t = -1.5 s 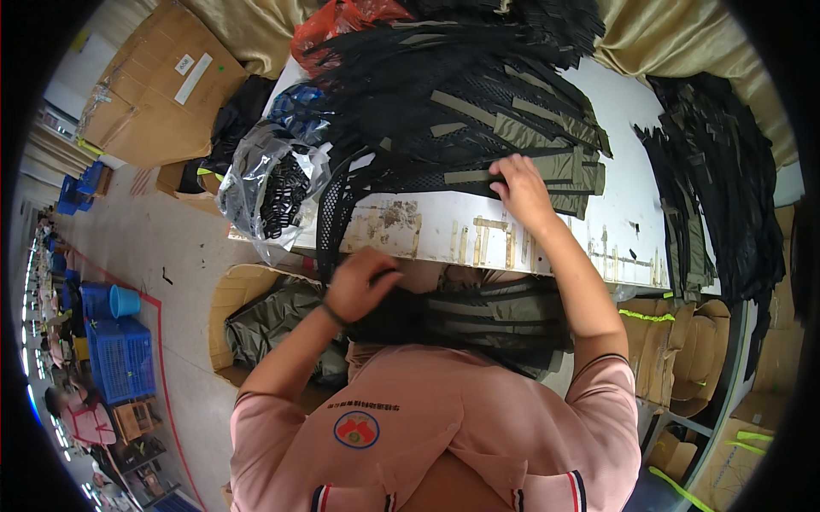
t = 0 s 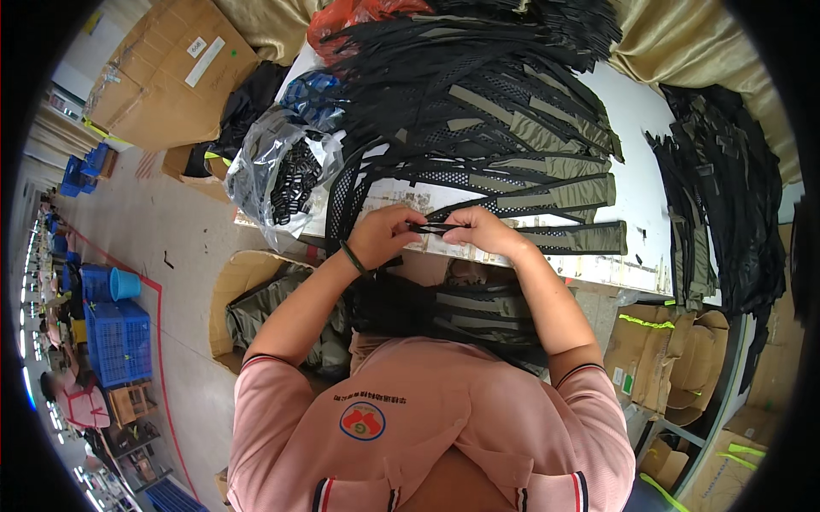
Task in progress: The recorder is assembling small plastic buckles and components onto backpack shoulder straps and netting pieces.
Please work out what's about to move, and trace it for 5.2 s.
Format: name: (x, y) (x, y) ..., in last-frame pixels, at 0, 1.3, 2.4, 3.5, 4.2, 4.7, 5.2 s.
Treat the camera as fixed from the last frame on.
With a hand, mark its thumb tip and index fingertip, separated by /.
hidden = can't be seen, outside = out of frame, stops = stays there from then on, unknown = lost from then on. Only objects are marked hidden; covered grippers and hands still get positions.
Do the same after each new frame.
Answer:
olive and black mesh shoulder strap: (536, 238) (537, 250) (548, 258) (541, 256) (544, 251) (538, 244) (537, 243)
small black plastic buckle: hidden hidden (443, 225) (443, 224) (445, 236) (454, 234) (464, 236)
left hand: (419, 236)/(421, 224) (404, 206)/(404, 190) (441, 239)/(446, 216) (429, 233)/(444, 216) (437, 224)/(445, 224) (443, 228)/(442, 226) (460, 257)/(457, 238)
right hand: (447, 240)/(448, 239) (437, 235)/(434, 233) (454, 229)/(449, 232) (450, 233)/(454, 214) (455, 245)/(450, 241) (453, 244)/(466, 232) (462, 243)/(476, 227)

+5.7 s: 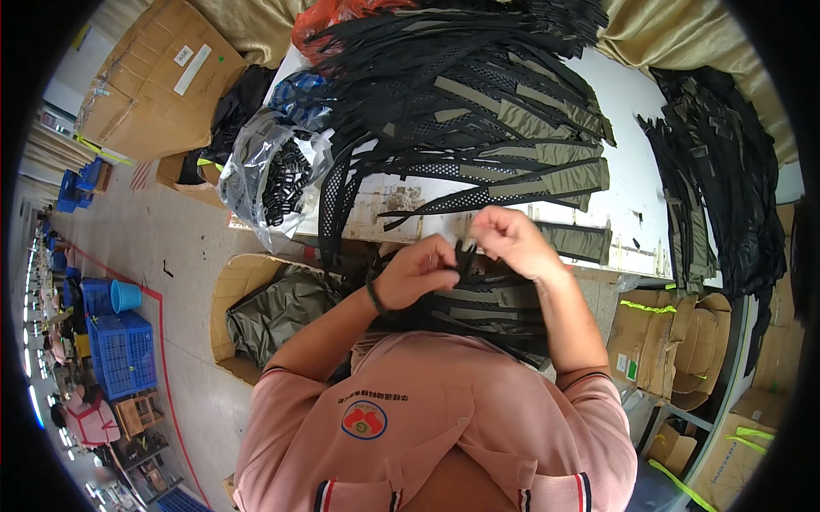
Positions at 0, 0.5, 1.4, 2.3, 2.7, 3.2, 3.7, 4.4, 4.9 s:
olive and black mesh shoulder strap: (520, 189) (507, 197) (527, 218) (535, 234) (544, 237) (546, 238) (545, 236) (537, 237) (540, 240)
small black plastic buckle: hidden hidden hidden (405, 202) (422, 209) (434, 218) (441, 215) (442, 225) (460, 215)
left hand: (453, 286)/(452, 269) (404, 238)/(394, 208) (320, 178)/(309, 165) (395, 198)/(400, 197) (408, 200)/(421, 205) (422, 203)/(435, 211) (427, 205)/(439, 211) (443, 210)/(437, 215) (450, 228)/(449, 220)
right hand: (473, 234)/(474, 238) (505, 214)/(507, 184) (424, 224)/(425, 221) (434, 217)/(428, 215) (446, 221)/(440, 216) (447, 227)/(440, 224) (453, 223)/(452, 220) (448, 239)/(451, 231) (450, 230)/(466, 220)

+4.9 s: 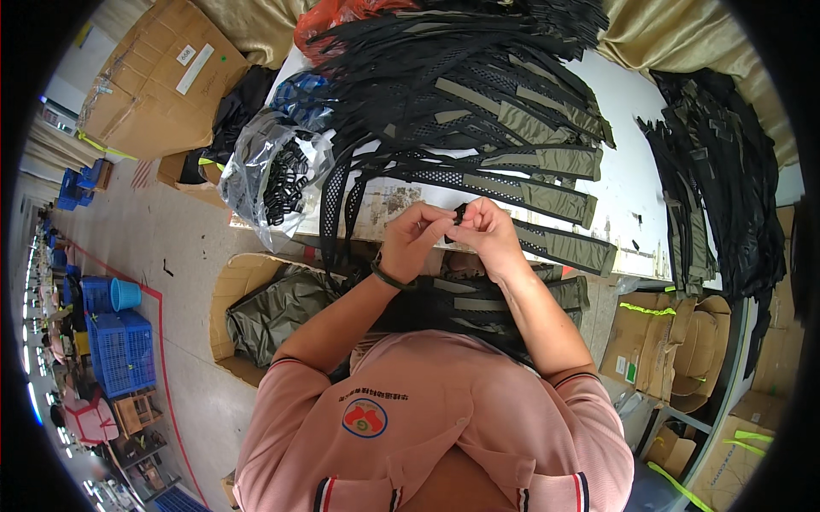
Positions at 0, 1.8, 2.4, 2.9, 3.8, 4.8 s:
olive and black mesh shoulder strap: (507, 189) (507, 204) (515, 201) (520, 217) (525, 219) (533, 231)
left hand: (449, 228)/(448, 220) (397, 207)/(392, 198) (426, 250)/(431, 248) (414, 241)/(413, 232) (305, 193)/(295, 183) (414, 213)/(426, 215)
right hand: (449, 231)/(465, 221) (562, 237)/(566, 233) (451, 242)/(439, 220) (477, 229)/(475, 202) (413, 230)/(414, 227) (439, 232)/(434, 231)

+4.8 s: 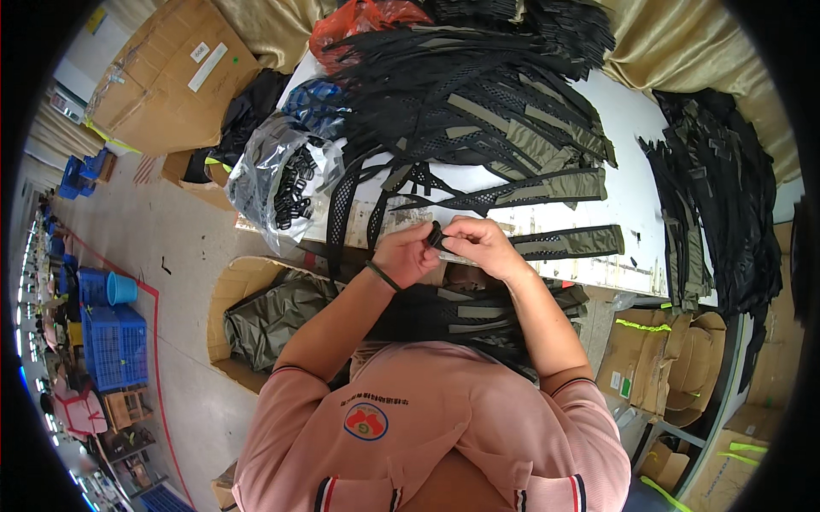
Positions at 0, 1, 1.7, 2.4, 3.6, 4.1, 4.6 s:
olive and black mesh shoulder strap: (525, 191) (525, 191) (525, 191) (525, 191) (540, 240) (546, 244) (551, 247)
small black plastic buckle: (434, 236) (440, 238) (463, 234) (463, 264) hidden hidden hidden
left hand: (423, 224)/(434, 227) (439, 227)/(439, 233) (456, 245)/(452, 236) (454, 274)/(460, 264) (442, 249)/(440, 261) (311, 192)/(297, 184) (308, 188)/(298, 185)
right hand: (447, 244)/(442, 243) (452, 246)/(450, 238) (459, 246)/(472, 235) (474, 238)/(473, 243) (442, 256)/(431, 234) (439, 237)/(435, 230) (451, 233)/(450, 231)

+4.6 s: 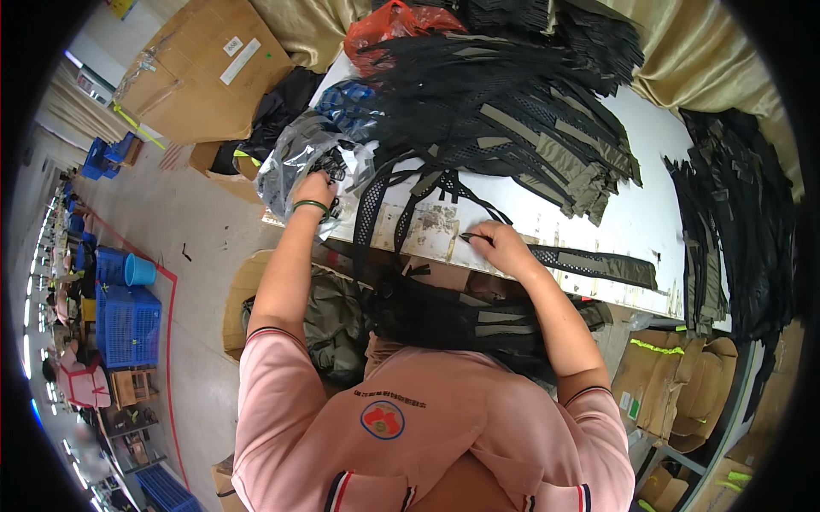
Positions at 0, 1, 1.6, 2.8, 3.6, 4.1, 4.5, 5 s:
olive and black mesh shoulder strap: (573, 261) (585, 268) (581, 269) (579, 259) (565, 278) (575, 276) stops
small black plastic buckle: hidden (479, 251) (481, 250) (480, 255) (501, 241) (517, 234) (509, 247) (505, 266)
left hand: (336, 188)/(326, 184) (470, 244)/(479, 236) (471, 246)/(480, 236) (474, 249)/(483, 241) (500, 230)/(496, 232) (512, 254)/(507, 246) (513, 264)/(510, 250) (507, 281)/(510, 273)
right hand: (475, 242)/(475, 239) (492, 254)/(487, 255) (494, 250)/(488, 254) (494, 263)/(494, 256) (504, 247)/(508, 242) (515, 252)/(531, 243) (522, 244)/(530, 236) (517, 254)/(522, 258)

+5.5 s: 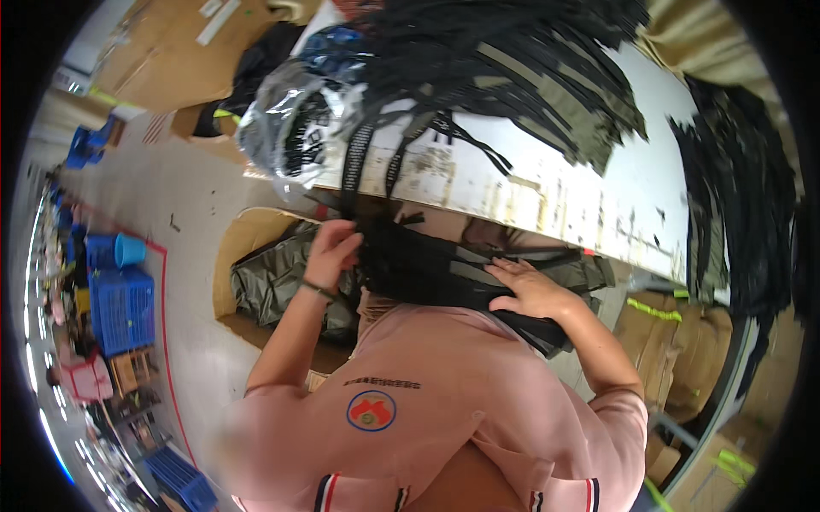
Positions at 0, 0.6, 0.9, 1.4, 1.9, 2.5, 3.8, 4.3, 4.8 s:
bundle of shoulder straps: (461, 279) (486, 297) (487, 298) (591, 301) (724, 208) (711, 208) (719, 209) stops
olive and black mesh shoulder strap: hidden hidden hidden hidden hidden hidden (517, 109) (500, 198) (503, 205)
left hand: (356, 237)/(353, 228) (423, 289)/(439, 312) (443, 294)/(450, 297) (568, 298)/(568, 289) (687, 148)/(683, 156) (465, 160)/(465, 151) (550, 122)/(555, 116) (566, 202)/(566, 191) (558, 201)/(554, 198)
right hand: (494, 306)/(494, 265) (460, 300)/(452, 268) (474, 334)/(465, 268) (560, 329)/(591, 262) (701, 197)/(723, 164) (691, 207)/(708, 173) (576, 150)/(586, 147) (582, 204)/(586, 184) (577, 203)/(581, 191)

